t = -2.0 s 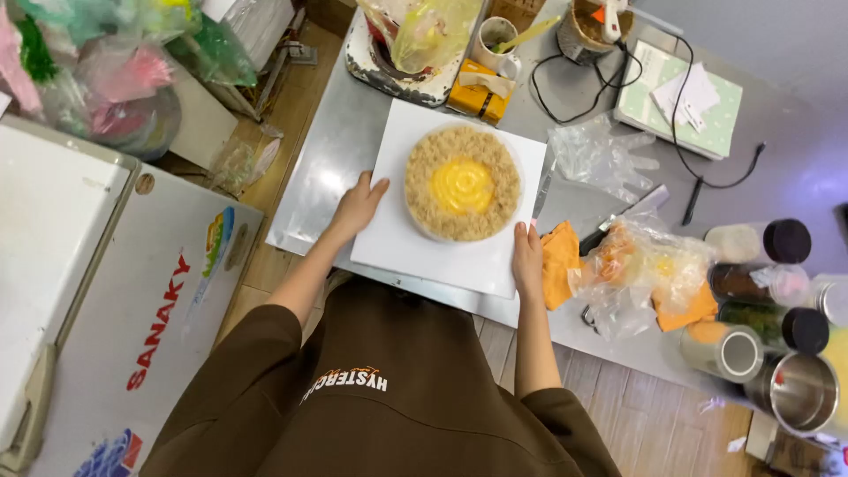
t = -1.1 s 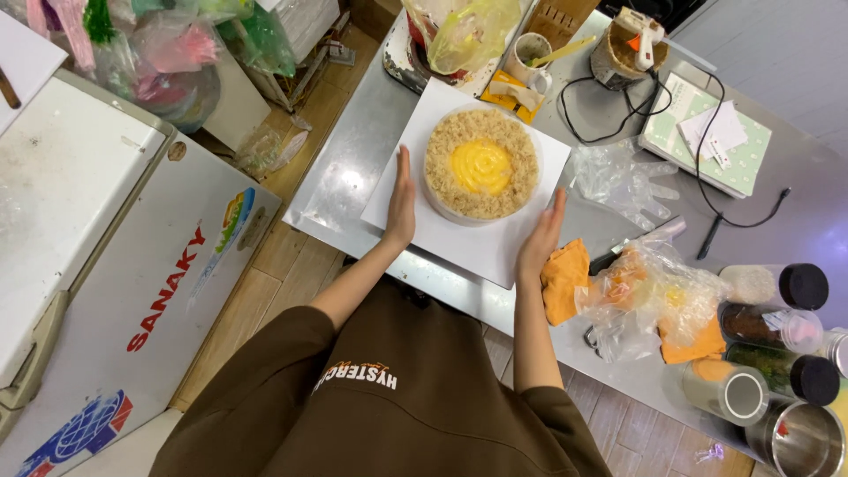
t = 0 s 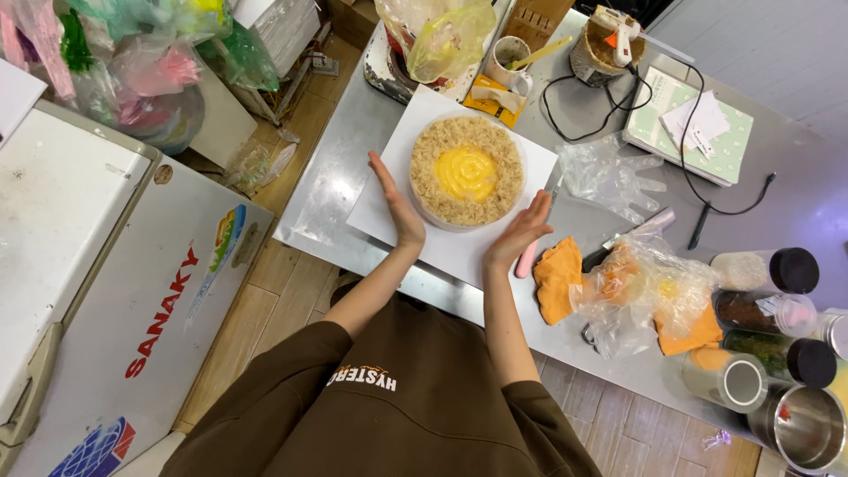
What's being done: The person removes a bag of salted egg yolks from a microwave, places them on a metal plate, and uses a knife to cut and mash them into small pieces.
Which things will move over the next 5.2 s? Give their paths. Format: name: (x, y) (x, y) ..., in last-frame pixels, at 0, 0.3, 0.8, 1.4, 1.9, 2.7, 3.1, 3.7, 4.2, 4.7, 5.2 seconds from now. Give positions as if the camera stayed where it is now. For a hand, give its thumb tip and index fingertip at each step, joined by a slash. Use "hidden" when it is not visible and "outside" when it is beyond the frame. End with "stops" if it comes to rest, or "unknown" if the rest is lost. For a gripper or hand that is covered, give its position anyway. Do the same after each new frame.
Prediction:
left hand: (386, 194)/(371, 157) (403, 197)/(390, 155) (272, 205)/(239, 181) (100, 201)/(129, 198) (75, 229)/(86, 220) outside outside outside outside outside outside
right hand: (553, 227)/(552, 193) (535, 223)/(546, 195) (544, 222)/(547, 192) (329, 138)/(323, 133) (164, 82)/(165, 85) outside outside outside outside outside outside

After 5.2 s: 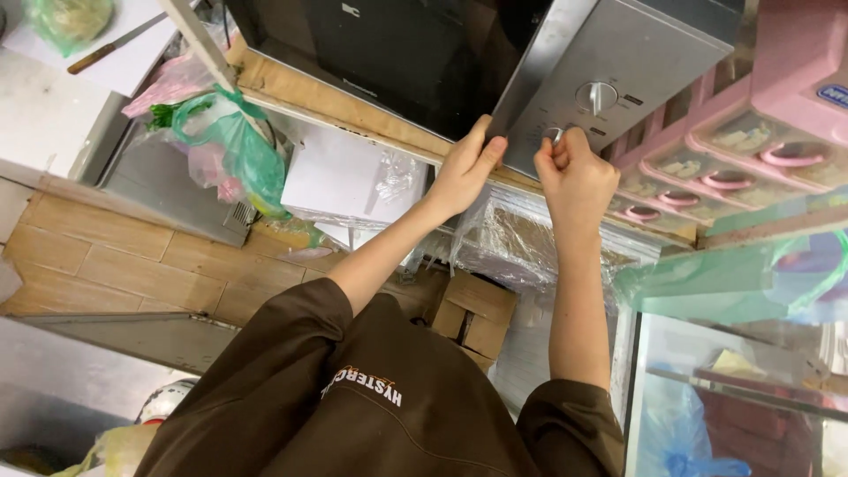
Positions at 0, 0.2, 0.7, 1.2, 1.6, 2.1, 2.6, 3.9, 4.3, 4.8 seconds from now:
black microwave door: (391, 40) (388, 33) (270, 125) (146, 155) (146, 155) (146, 155) (146, 155) (146, 155) (146, 155) (169, 161)
clear bag of salted egg yolks: hidden hidden outside outside (393, 67) (456, 152) (448, 156) (440, 168) (437, 165) (426, 139)
left hand: (501, 140)/(502, 123) (504, 138)/(509, 128) (284, 226)/(303, 224) (198, 233)/(222, 207) (357, 158)/(359, 129) (427, 163)/(428, 139) (439, 178)/(436, 159) (437, 193)/(442, 181) (430, 197)/(432, 179) (271, 194)/(287, 173)
right hand: (546, 141)/(559, 158) (543, 141)/(560, 156) (454, 172)/(464, 177) (399, 0)/outside (427, 66)/(412, 56) (474, 179)/(469, 156) (476, 196)/(480, 182) (473, 198)/(469, 190) (470, 197)/(466, 194) (458, 162)/(468, 137)

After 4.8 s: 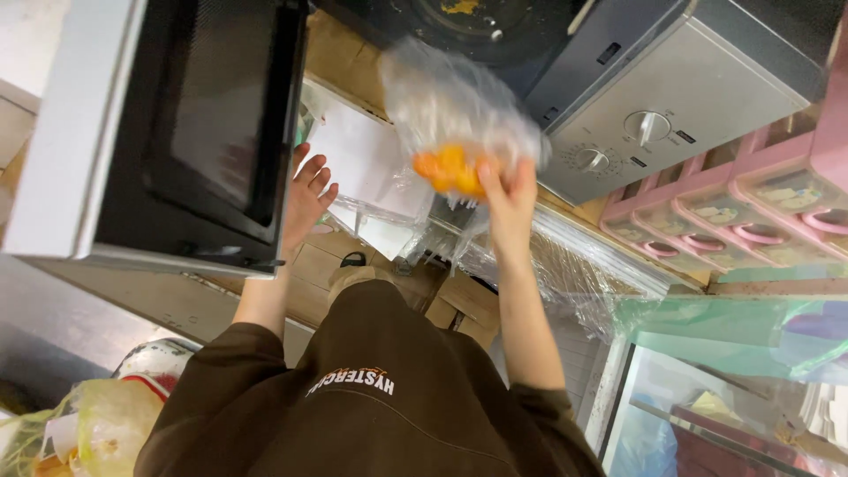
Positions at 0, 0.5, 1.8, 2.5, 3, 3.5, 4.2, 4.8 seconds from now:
black microwave door: (192, 119) (282, 109) (447, 34) stops
clear bag of salted egg yolks: (458, 139) outside hidden hidden hidden hidden hidden hidden
left hand: (289, 168)/(307, 149) (338, 227)/(374, 244) (494, 197)/(481, 198) (470, 212)/(460, 211) (459, 214)/(450, 213) (458, 215)/(449, 217) (416, 204)/(409, 204) (211, 137)/(210, 142)
right hand: (487, 168)/(501, 143) (491, 4)/outside (588, 157)/(580, 186) (588, 157)/(589, 185) (589, 154)/(587, 184) (588, 155)/(585, 182) (530, 175)/(534, 191) (297, 145)/(306, 150)

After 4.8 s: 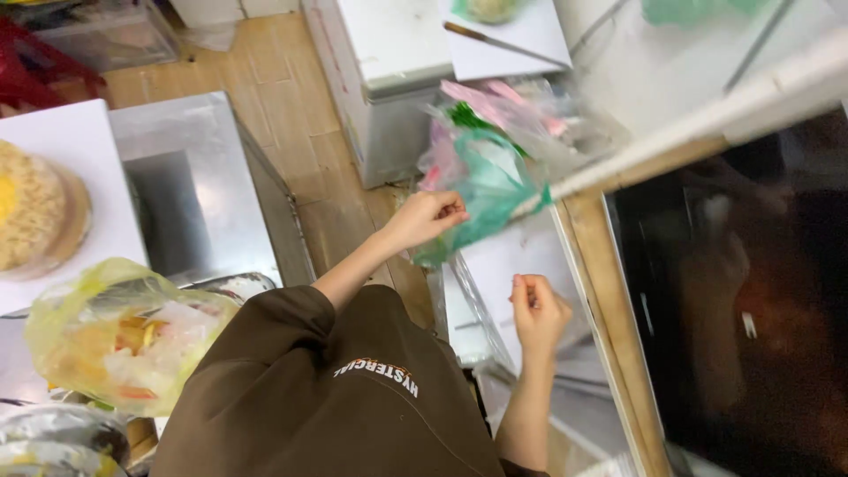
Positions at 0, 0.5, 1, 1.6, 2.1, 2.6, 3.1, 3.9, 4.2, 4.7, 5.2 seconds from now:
round cake with yellow center on white board: (16, 205) (16, 205) (16, 205) (16, 205) outside outside outside outside hidden hidden hidden
left hand: (467, 217)/(458, 214) (348, 114)/(343, 120) (244, 86)/(242, 93) (157, 186)/(139, 206) (136, 202)/(133, 261) (68, 193)/(91, 247) (262, 247)/(264, 256) (440, 326)/(438, 338) (502, 320)/(502, 333) (567, 369)/(574, 377) outside
right hand: (517, 277)/(519, 284) (389, 210)/(387, 181) (322, 118)/(304, 93) (157, 125)/(132, 123) (103, 131)/(77, 132) (0, 111)/outside (153, 136)/(164, 145) (368, 345)/(370, 357) (504, 425)/(511, 432) outside outside

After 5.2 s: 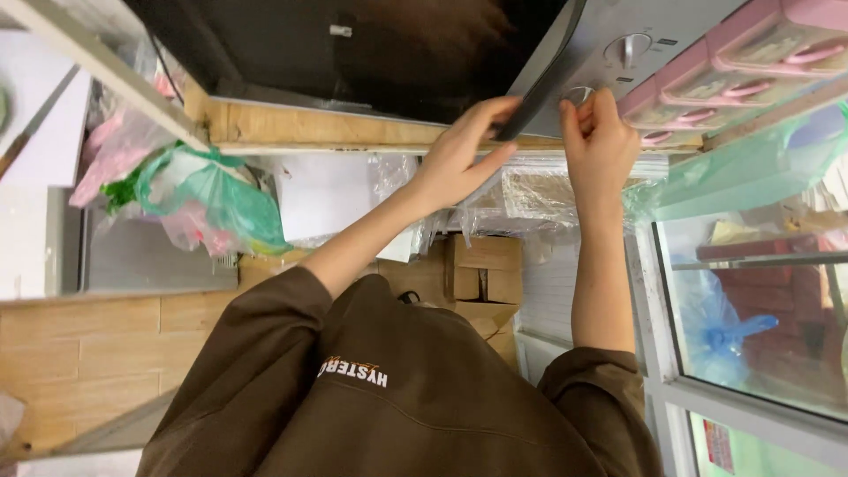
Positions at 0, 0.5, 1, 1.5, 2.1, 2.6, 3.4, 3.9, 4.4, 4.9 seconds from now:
black microwave door: (351, 46) (398, 36) (389, 19) (251, 192) (136, 253) (196, 226) (269, 182) (398, 78) (424, 25) (325, 43)
clear bag of salted egg yolks: hidden hidden hidden outside outside (397, 22) (408, 53) (635, 178) (541, 190) (201, 230)
left hand: (511, 146)/(516, 103) (530, 125)/(534, 103) (523, 137)/(526, 110) (299, 335)/(298, 303) (230, 306)/(256, 286) (258, 287)/(282, 270) (311, 276)/(306, 259) (508, 200)/(494, 169) (507, 151)/(500, 111) (196, 283)/(170, 252)
right hand: (567, 103)/(584, 124) (572, 107)/(590, 125) (557, 143)/(566, 131) (397, 73)/(404, 8) outside outside (433, 72)/(435, 32) (657, 200)/(634, 164) (569, 211)/(568, 162) (243, 226)/(210, 181)

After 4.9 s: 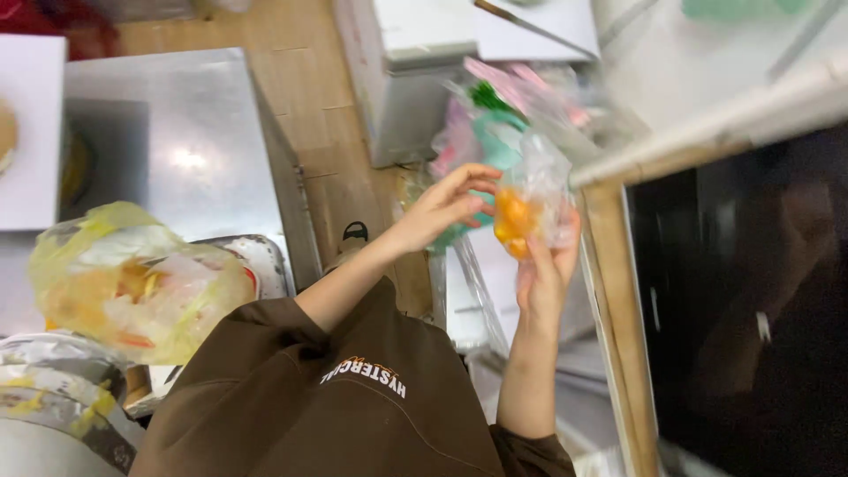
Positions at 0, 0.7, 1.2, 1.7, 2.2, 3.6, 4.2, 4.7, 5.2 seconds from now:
round cake with yellow center on white board: (5, 133) (5, 133) (5, 133) (5, 133) (5, 133) (5, 133) outside (142, 143) (65, 93)
clear bag of salted egg yolks: (527, 205) outside outside outside outside outside outside outside outside
left hand: (475, 205)/(492, 175) outside outside outside outside outside (4, 75)/(17, 99) (123, 64)/(136, 88) (17, 18)/(28, 20)
right hand: (530, 234)/(560, 199) outside outside outside outside outside outside outside outside

